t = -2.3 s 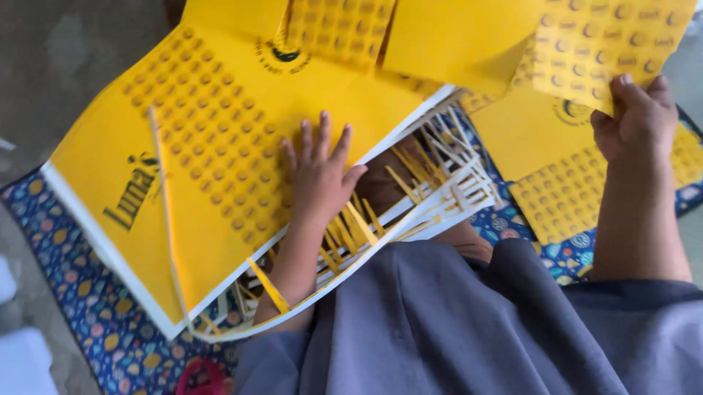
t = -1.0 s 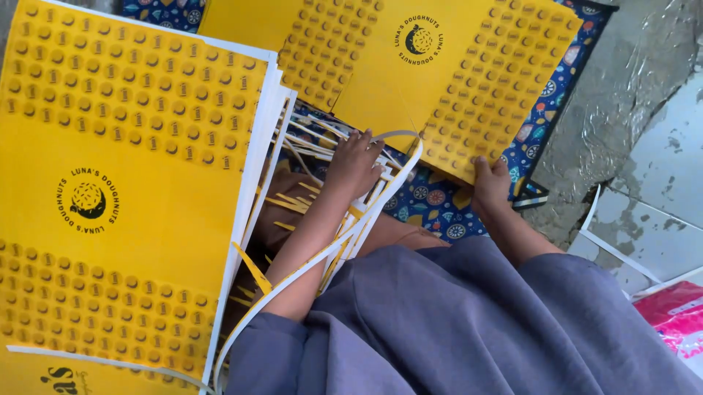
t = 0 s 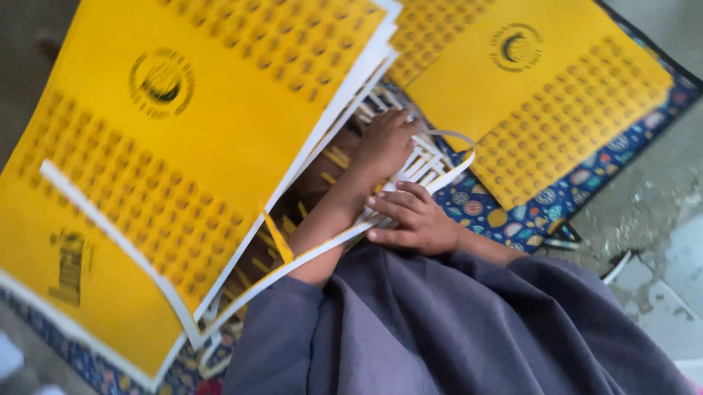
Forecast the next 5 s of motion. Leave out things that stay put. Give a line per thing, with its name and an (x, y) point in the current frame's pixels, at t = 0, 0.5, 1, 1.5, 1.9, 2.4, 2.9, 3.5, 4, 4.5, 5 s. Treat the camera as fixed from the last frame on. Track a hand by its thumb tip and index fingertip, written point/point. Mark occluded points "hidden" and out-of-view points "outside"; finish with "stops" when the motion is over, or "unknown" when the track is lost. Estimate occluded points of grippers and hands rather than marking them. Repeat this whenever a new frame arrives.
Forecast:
white trim strip with yellow spikes: (288, 267) (230, 251) (187, 271) (263, 345) (246, 342) (261, 320) (234, 335) (242, 326) (245, 293) (258, 288) (271, 297)
left hand: (413, 142)/(420, 123) (338, 246)/(344, 223) (128, 323)/(109, 322) outside/(208, 381) outside/(175, 386) (205, 366)/(197, 358) outside (148, 392)/outside (180, 360)/(171, 354) (191, 348)/(187, 334) (149, 312)/(115, 310)
right hand: (379, 235)/(364, 235) (327, 142)/(318, 151) (297, 127)/(288, 136) (343, 252)/(334, 253) (326, 268)/(316, 269) (326, 254)/(316, 254) (328, 250)/(317, 250) (333, 246)/(322, 243) (329, 225)/(315, 224) (336, 247)/(329, 241) (231, 222)/(196, 211)

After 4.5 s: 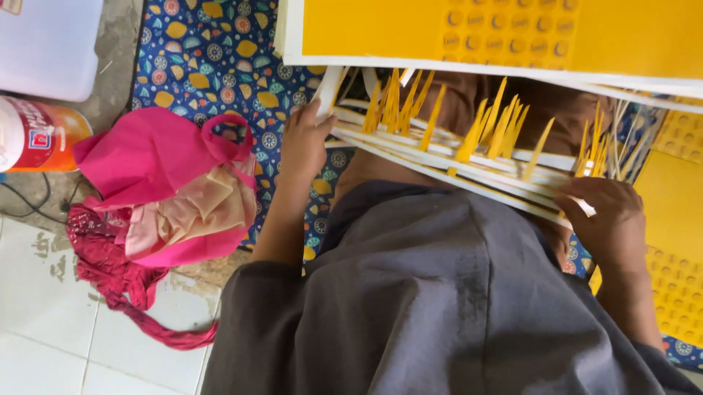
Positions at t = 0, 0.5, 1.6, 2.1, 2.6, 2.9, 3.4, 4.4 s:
yellow printed doughnut box sheet: (538, 33) (538, 33) outside outside outside outside outside outside
white trim strip with yellow spikes: (434, 156) (426, 173) (426, 173) (426, 173) (426, 173) (426, 173) (426, 173) hidden
stack of white-edged yellow sheets: (527, 49) (527, 49) outside outside outside outside outside outside
left hand: (324, 131)/(335, 117) (367, 65)/(368, 29) (341, 36)/(342, 30) outside (364, 22)/(377, 7) (429, 37)/(446, 5) (468, 41)/(482, 7) (482, 23)/(507, 1)
right hand: (562, 200)/(568, 191) (563, 92)/(578, 51) (608, 56)/(598, 44) outside (598, 23)/(610, 13) (583, 38)/(586, 17) (586, 32)/(580, 11) (598, 9)/(608, 11)

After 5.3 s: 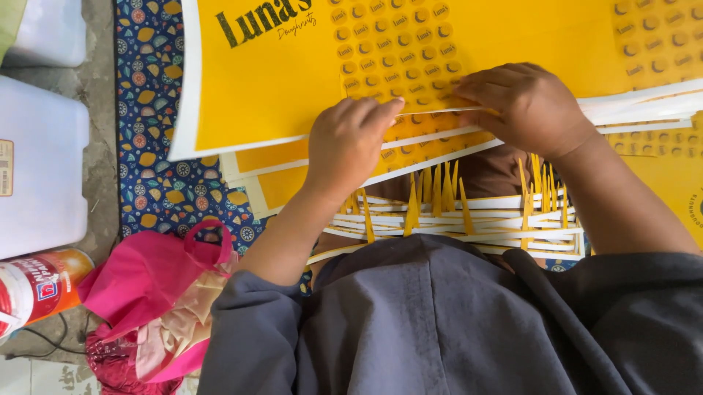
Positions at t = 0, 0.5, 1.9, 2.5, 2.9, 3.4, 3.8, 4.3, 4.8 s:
yellow printed doughnut box sheet: (450, 38) (455, 27) (519, 66) (512, 59) (511, 60) (512, 60) (495, 59) (476, 44) (487, 48)
white trim strip with yellow spikes: hidden hidden hidden hidden hidden (347, 148) (341, 160) (333, 164) (404, 198)
left hand: (390, 113)/(395, 98) (420, 148)/(426, 122) (303, 83)/(286, 60) (284, 70)/(290, 73) (284, 72)/(289, 73) (303, 87)/(293, 74) (318, 125)/(294, 91) (310, 123)/(283, 89) (308, 128)/(268, 100)
right hand: (463, 116)/(456, 87) (539, 43)/(526, 38) (409, 113)/(401, 66) (343, 101)/(329, 56) (339, 96)/(328, 56) (335, 85)/(330, 45) (372, 59)/(364, 49) (372, 107)/(373, 55) (370, 86)/(375, 34)

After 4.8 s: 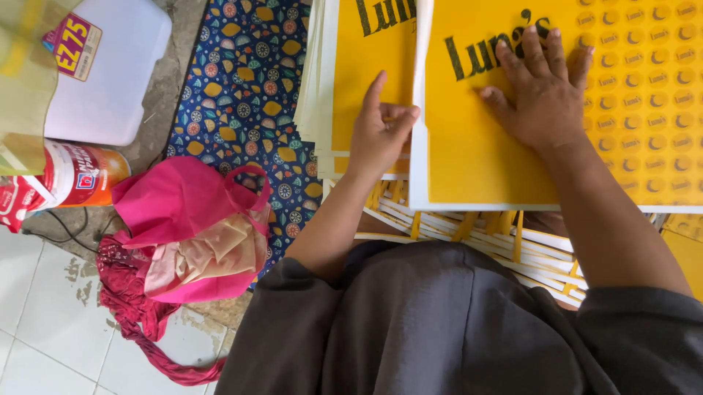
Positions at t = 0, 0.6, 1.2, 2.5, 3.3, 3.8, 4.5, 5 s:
yellow printed doughnut box sheet: (626, 88) (630, 91) (634, 98) (670, 131) (630, 130) (622, 132) (615, 121) (607, 122)
white trim strip with yellow spikes: (483, 206) (491, 196) (487, 179) (526, 185) (527, 194) (529, 202) (539, 203) (521, 227)
left hand: (416, 112)/(382, 74) (401, 152)/(376, 107) (404, 162)/(381, 119) (535, 125)/(568, 102) (500, 103)/(518, 85) (576, 139)/(601, 114) (610, 132)/(640, 109) (606, 125)/(631, 104)
right hand: (482, 91)/(503, 44) (490, 141)/(498, 88) (488, 113)/(504, 63) (545, 186)/(531, 192) (562, 208)/(545, 211) (552, 211)/(548, 221) (570, 214)/(554, 217) (552, 233)/(536, 240)

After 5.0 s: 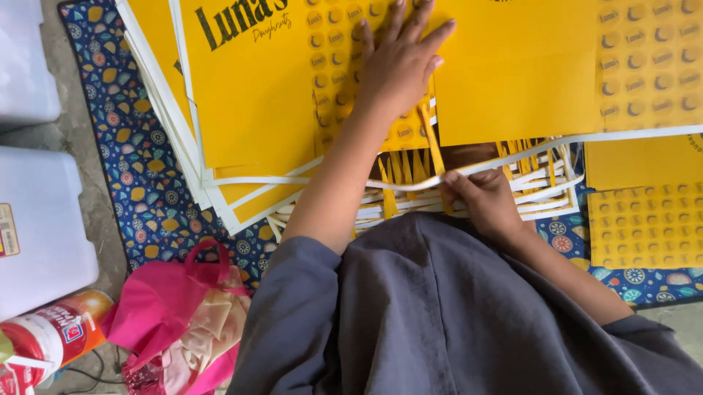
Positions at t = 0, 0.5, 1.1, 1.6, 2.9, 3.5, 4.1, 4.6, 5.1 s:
yellow printed doughnut box sheet: (439, 49) (371, 62) (360, 58) (320, 46) (329, 29) (339, 26) (337, 27) (349, 24) (352, 17)
white trim strip with yellow spikes: (423, 184) (420, 163) (452, 178) (441, 157) (441, 228) (444, 247) (451, 240) (440, 245) (455, 211)
left hand: (438, 54)/(451, 21) (352, 78)/(366, 53) (500, 83)/(503, 41) (440, 93)/(445, 53) (478, 113)/(489, 56) (474, 125)/(486, 69) (473, 127)/(485, 74) (460, 145)/(481, 102) (460, 144)/(473, 101)
right hand: (451, 177)/(442, 189) (514, 148)/(504, 155) (499, 171)/(488, 181) (566, 162)/(532, 169) (570, 134)/(555, 134) (556, 142)/(548, 147) (559, 155)/(557, 160) (574, 109)/(560, 110) (602, 115)/(598, 120)

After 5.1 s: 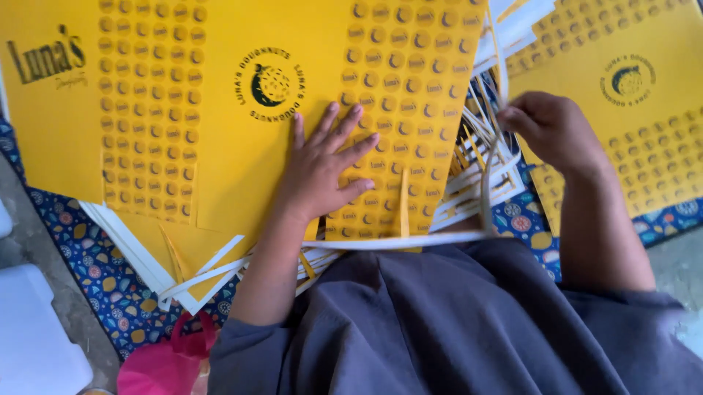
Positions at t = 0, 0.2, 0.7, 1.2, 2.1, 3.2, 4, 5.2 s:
yellow printed doughnut box sheet: (236, 93) (238, 88) (240, 87) (225, 115) (227, 163) (227, 163) (370, 67) (657, 85)
white trim strip with yellow spikes: (395, 242) (393, 249) (397, 237) (392, 209) (363, 193) (415, 214) stops
left hand: (376, 181)/(376, 137) (377, 187)/(378, 144) (379, 157)/(377, 112) (352, 45)/(327, 41) (242, 269)/(237, 262) (291, 267)/(285, 243) (424, 150)/(425, 108) (551, 153)/(550, 149)
right hand: (503, 115)/(503, 119) (498, 77)/(492, 82) (534, 34)/(532, 22) (425, 192)/(425, 169) (361, 235)/(352, 231) (470, 74)/(476, 77) (598, 126)/(611, 108) (675, 226)/(672, 233)

